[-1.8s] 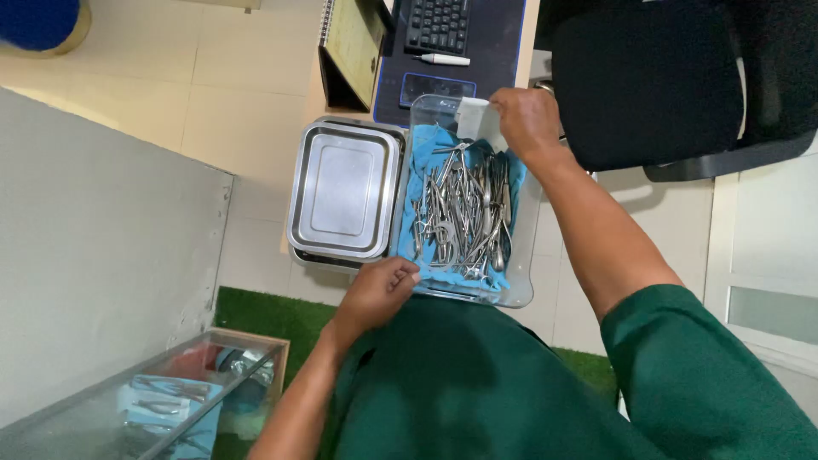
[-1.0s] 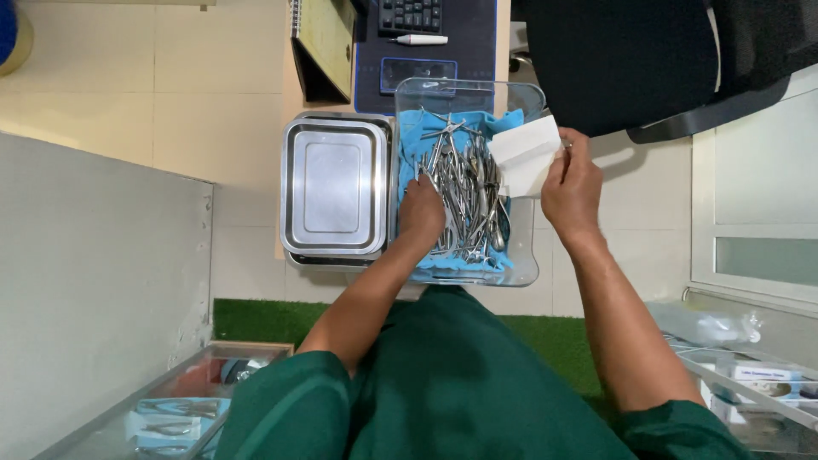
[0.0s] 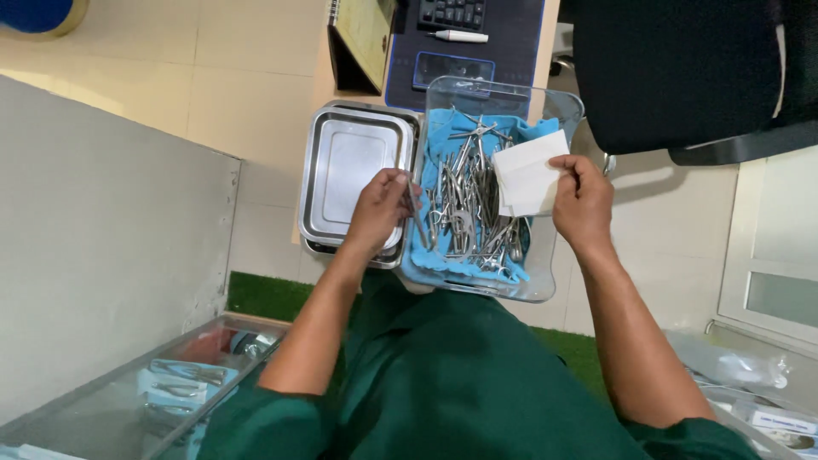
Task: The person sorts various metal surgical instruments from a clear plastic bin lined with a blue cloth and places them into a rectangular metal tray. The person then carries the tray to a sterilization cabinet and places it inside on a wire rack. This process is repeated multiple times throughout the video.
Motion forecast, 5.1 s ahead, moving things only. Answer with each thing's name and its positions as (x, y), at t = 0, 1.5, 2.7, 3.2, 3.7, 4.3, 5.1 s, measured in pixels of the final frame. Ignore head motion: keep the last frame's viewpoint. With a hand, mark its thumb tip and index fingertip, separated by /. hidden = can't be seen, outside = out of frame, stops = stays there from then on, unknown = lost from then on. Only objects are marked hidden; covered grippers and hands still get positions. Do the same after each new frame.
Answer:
white paper tissue: (529, 174) (368, 222) (500, 102) (549, 85) (536, 82) (539, 93) (529, 105)
thin curved-tip steel instrument: (417, 215) (348, 178) (368, 176) stops
left hand: (403, 179)/(409, 179) (356, 180)/(349, 179) (502, 146)/(494, 125) (517, 97)/(519, 88) (503, 115)/(512, 78) (439, 160)/(438, 145) (425, 205)/(428, 189)
right hand: (570, 171)/(557, 163) (386, 241)/(372, 231) (514, 149)/(504, 126) (558, 116)/(598, 76) (550, 93)/(564, 75) (536, 116)/(542, 101) (487, 182)/(488, 186)

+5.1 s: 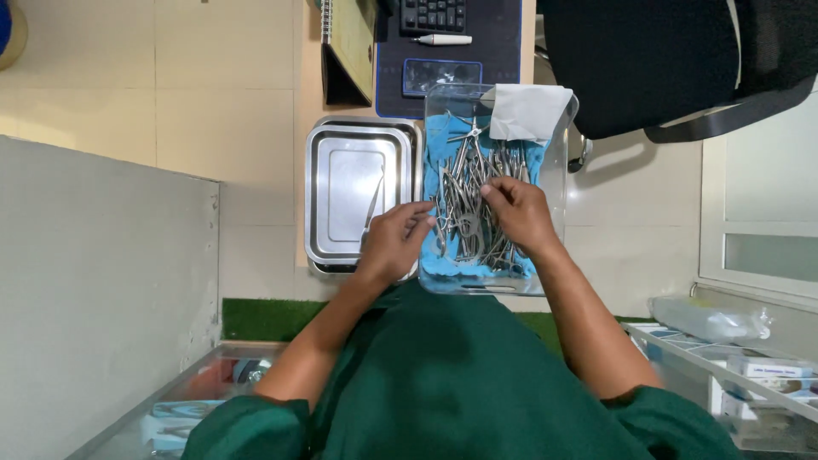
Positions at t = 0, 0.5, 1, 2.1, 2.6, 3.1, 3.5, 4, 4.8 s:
thin curved-tip steel instrument: (373, 201) (373, 201) (373, 201) (373, 201) (373, 201) (373, 201) (359, 191) (359, 197) (362, 204)
steel dental tweezers: hidden (458, 208) (433, 213) (377, 196) (376, 191) (375, 192) stops
left hand: (432, 221)/(432, 203) (456, 225)/(454, 213) (437, 230)/(435, 213) (382, 213)/(372, 213) (381, 209)/(376, 209) (377, 210)/(373, 209) (361, 202)/(356, 203) (367, 210)/(359, 205) (365, 214)/(359, 208)
right hand: (485, 188)/(486, 191) (461, 187)/(457, 195) (445, 183)/(442, 189) (464, 204)/(461, 205) (472, 207)/(467, 209) (484, 203)/(479, 205) (485, 204)/(483, 206) (492, 201)/(487, 202) (464, 197)/(470, 196)

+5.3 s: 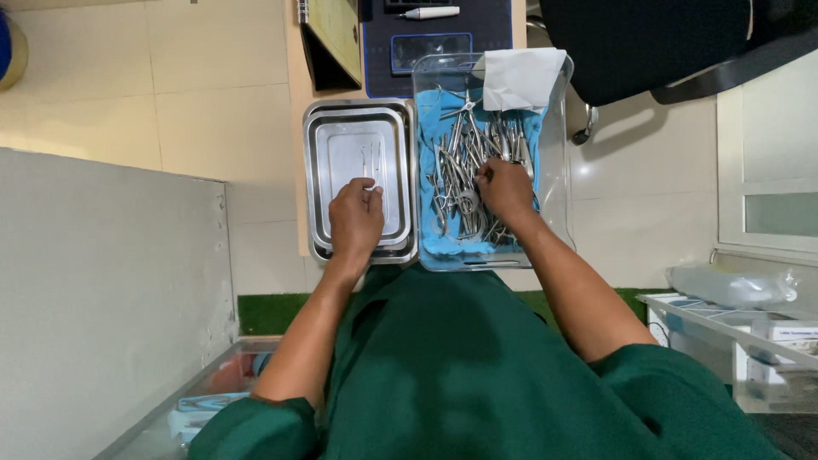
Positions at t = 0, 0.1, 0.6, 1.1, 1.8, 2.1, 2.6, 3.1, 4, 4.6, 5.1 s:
steel dental mirror: hidden hidden hidden hidden (469, 172) (451, 185) (445, 198) (450, 190) (472, 181) (456, 182) (350, 177)
left hand: (377, 190)/(372, 184) (382, 188)/(376, 183) (448, 215)/(446, 206) (451, 211)/(447, 198) (464, 204)/(463, 193) (458, 213)/(448, 201) (465, 227)/(456, 217) (461, 221)/(452, 212) (469, 189)/(460, 174) (455, 188)/(448, 166) (355, 200)/(348, 187)
right hand: (479, 173)/(481, 171) (473, 183)/(481, 179) (478, 178)/(488, 176) (491, 162)/(490, 164) (483, 145)/(479, 148) (484, 162)/(486, 159) (491, 172)/(493, 169) (486, 169)/(490, 159) (484, 172)/(481, 171) (468, 175)/(460, 176) (488, 175)/(490, 178)

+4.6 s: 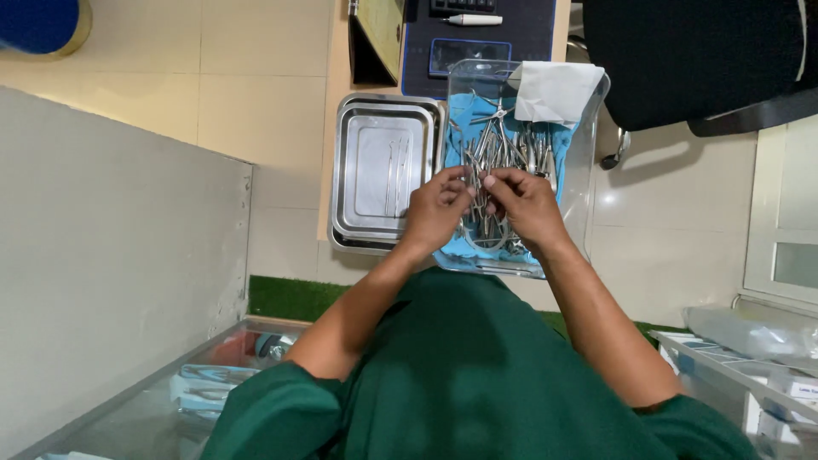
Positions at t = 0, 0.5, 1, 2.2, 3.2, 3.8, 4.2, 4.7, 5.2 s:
steel dental mirror: (474, 185) (374, 171) stops
left hand: (473, 193)/(469, 171) (375, 195)/(371, 182) (380, 193)/(374, 183) (476, 209)/(478, 202) (478, 205)/(482, 198) (476, 198)/(483, 193) (439, 174)/(445, 170) (431, 178)/(435, 176) (428, 179)/(433, 175)
right hand: (487, 181)/(480, 182) (508, 187)/(509, 191) (515, 187)/(515, 188) (490, 167)/(484, 162) (492, 164)/(481, 159) (494, 155)/(486, 157) (504, 169)/(505, 173) (492, 172)/(497, 171) (490, 178)/(494, 172)

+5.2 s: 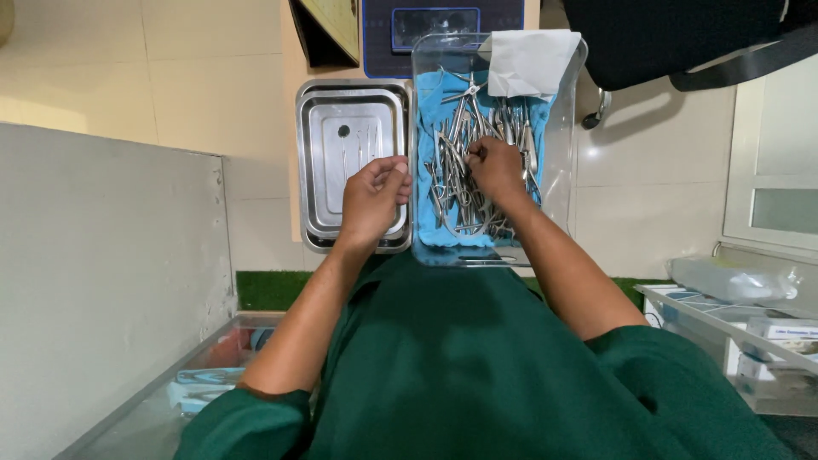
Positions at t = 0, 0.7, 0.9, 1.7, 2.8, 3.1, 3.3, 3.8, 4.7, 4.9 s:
steel dental probe: hidden hidden hidden hidden (488, 161) (459, 160) (364, 181) (322, 176) (312, 183) (312, 183)
left hand: (403, 167)/(408, 161) (409, 159)/(414, 155) (409, 162)/(414, 158) (415, 164)/(419, 158) (468, 181)/(475, 168) (455, 177)/(463, 166) (399, 168)/(397, 155) (349, 174)/(345, 165) (325, 169)/(313, 164) (323, 171)/(311, 168)
right hand: (469, 155)/(473, 148) (468, 168)/(479, 154) (479, 148)/(479, 138) (486, 152)/(488, 136) (485, 120)/(488, 109) (467, 116)/(468, 103) (451, 126)/(447, 112) (444, 145)/(440, 135) (436, 165)/(432, 159) (424, 165)/(421, 160)

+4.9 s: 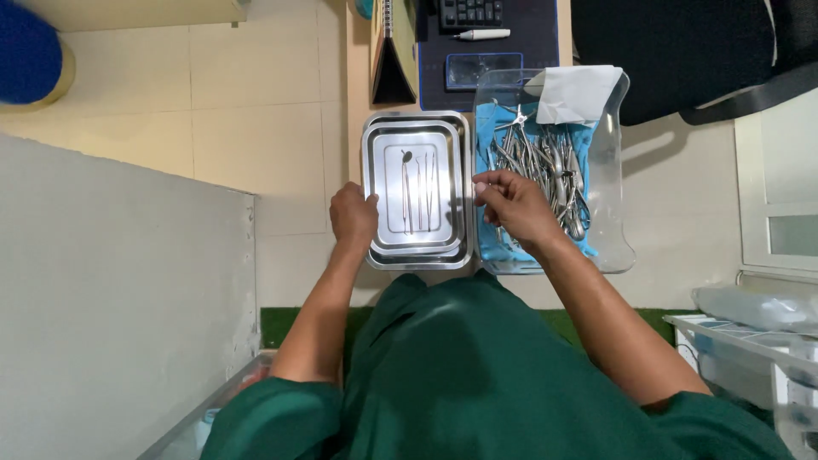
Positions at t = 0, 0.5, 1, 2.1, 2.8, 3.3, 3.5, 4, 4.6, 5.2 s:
rectangular steel tray: (414, 184) (403, 186) (399, 176) (751, 251) outside outside outside outside outside outside
steel dental tweezers: (431, 190) (431, 190) hidden hidden hidden outside outside outside stops
steel dental mirror: (408, 190) (408, 190) (408, 190) (707, 227) (814, 403) outside stops
left hand: (374, 197)/(363, 195) (373, 197)/(364, 196) (360, 189)/(356, 182) (584, 240)/(574, 226) (673, 361)/(665, 340) (813, 433)/(803, 415) outside outside outside outside
right hand: (478, 187)/(473, 184) (462, 195)/(459, 191) (475, 185)/(476, 180) (677, 251)/(687, 241) (796, 403)/(808, 397) outside outside outside outside outside

